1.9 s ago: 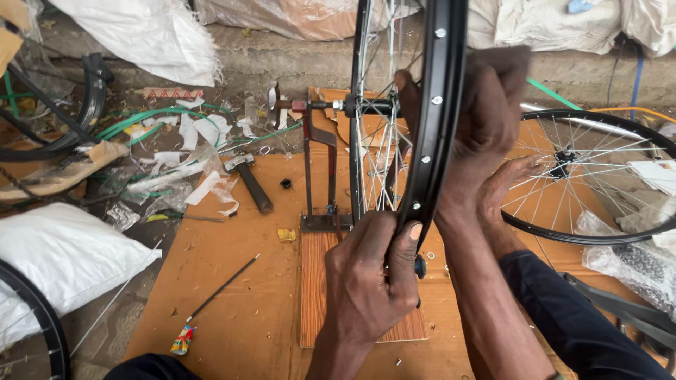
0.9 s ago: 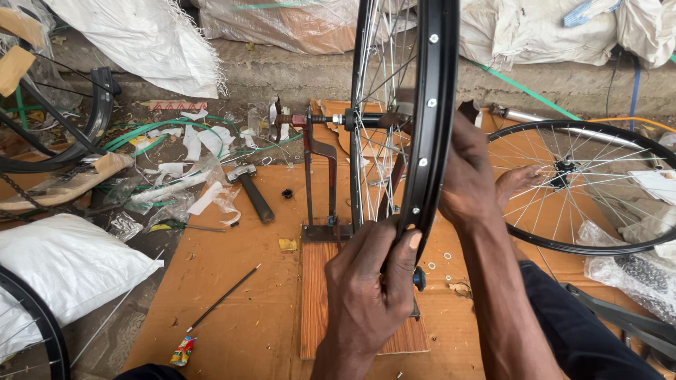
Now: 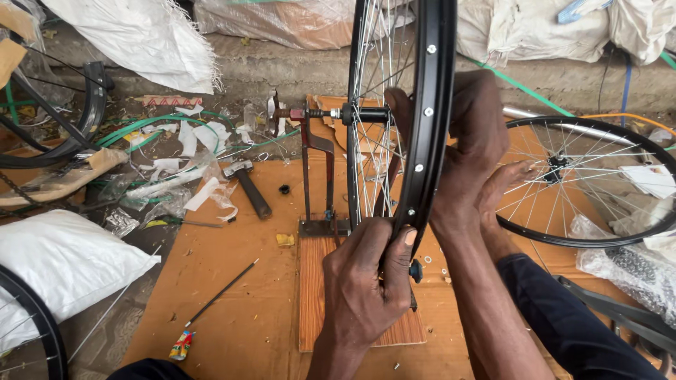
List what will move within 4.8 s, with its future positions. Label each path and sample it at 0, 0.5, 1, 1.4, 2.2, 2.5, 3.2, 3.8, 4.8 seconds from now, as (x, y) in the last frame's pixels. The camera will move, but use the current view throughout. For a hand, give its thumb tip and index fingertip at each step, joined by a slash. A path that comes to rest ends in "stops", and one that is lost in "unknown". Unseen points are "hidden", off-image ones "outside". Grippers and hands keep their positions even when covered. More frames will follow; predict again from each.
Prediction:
black-rimmed spoked bicycle wheel: (395, 114) (394, 114) (398, 110) (399, 124) (393, 142) (394, 151) (389, 141) (390, 139) (394, 137)
small round metal spoke wrench: (429, 120) (455, 128) (476, 134) (460, 231) hidden hidden hidden hidden hidden
left hand: (406, 231)/(395, 248) (408, 228)/(391, 250) (363, 243)/(375, 253) (330, 211)/(346, 212) (430, 225)/(394, 218) (410, 217)/(390, 150) (378, 218)/(363, 221) (418, 218)/(385, 234) (418, 225)/(384, 233)
right hand: (395, 103)/(439, 121) (421, 113)/(437, 90) (458, 157)/(471, 153) (446, 242)/(454, 236) (413, 274)/(414, 273) (401, 282)/(406, 279) (399, 286)/(401, 281) (401, 289)/(398, 282) (395, 297)/(398, 288)

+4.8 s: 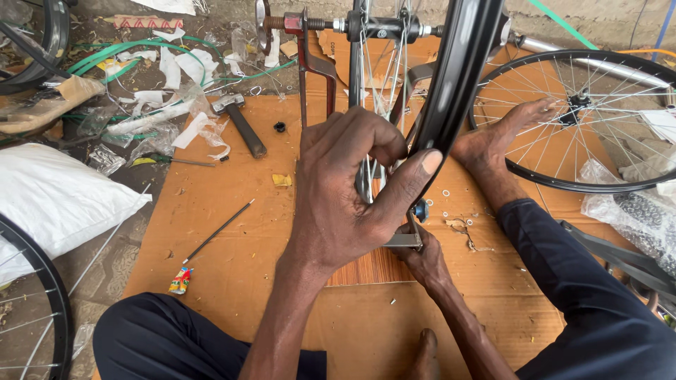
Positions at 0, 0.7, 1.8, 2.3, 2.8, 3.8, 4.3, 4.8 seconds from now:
black-rimmed spoked bicycle wheel: (412, 53) (405, 53) (412, 35) (409, 31) (409, 29) (406, 27) (403, 35) (401, 36)
left hand: (434, 160)/(394, 172) (411, 167)/(388, 160) (386, 220)/(370, 192) (395, 198)/(391, 161) (395, 192)/(393, 157) (405, 166)/(401, 125) (392, 201)/(393, 168) (394, 196)/(395, 163)
right hand: (392, 247)/(396, 239) (396, 243)/(400, 233) (423, 168)/(447, 125) (431, 31)/outside outside outside (426, 41)/(433, 4) outside

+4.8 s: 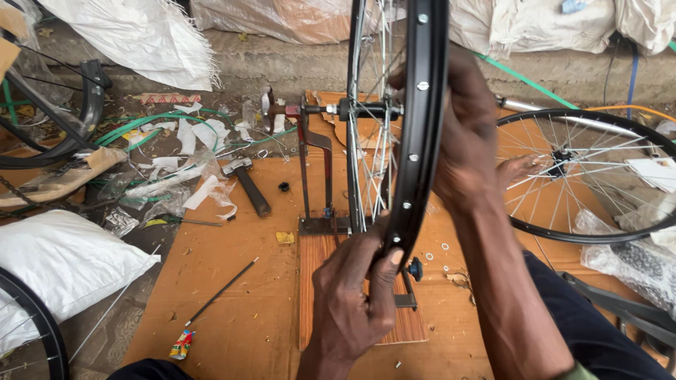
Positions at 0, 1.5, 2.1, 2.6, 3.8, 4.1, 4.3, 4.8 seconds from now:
small round metal spoke wrench: hidden hidden (402, 90) hidden hidden hidden (447, 53) hidden
left hand: (392, 247)/(391, 216) (388, 242)/(389, 217) (388, 242)/(392, 215) (401, 223)/(376, 183) (394, 221)/(392, 215) (402, 219)/(395, 220) (413, 224)/(388, 195) (393, 240)/(390, 215)
right hand: (419, 90)/(413, 66) (412, 95)/(396, 74) (391, 110)/(435, 104) (424, 96)/(443, 70) (382, 56)/(440, 75) (407, 83)/(416, 80) (421, 76)/(438, 79) (430, 88)/(401, 75)

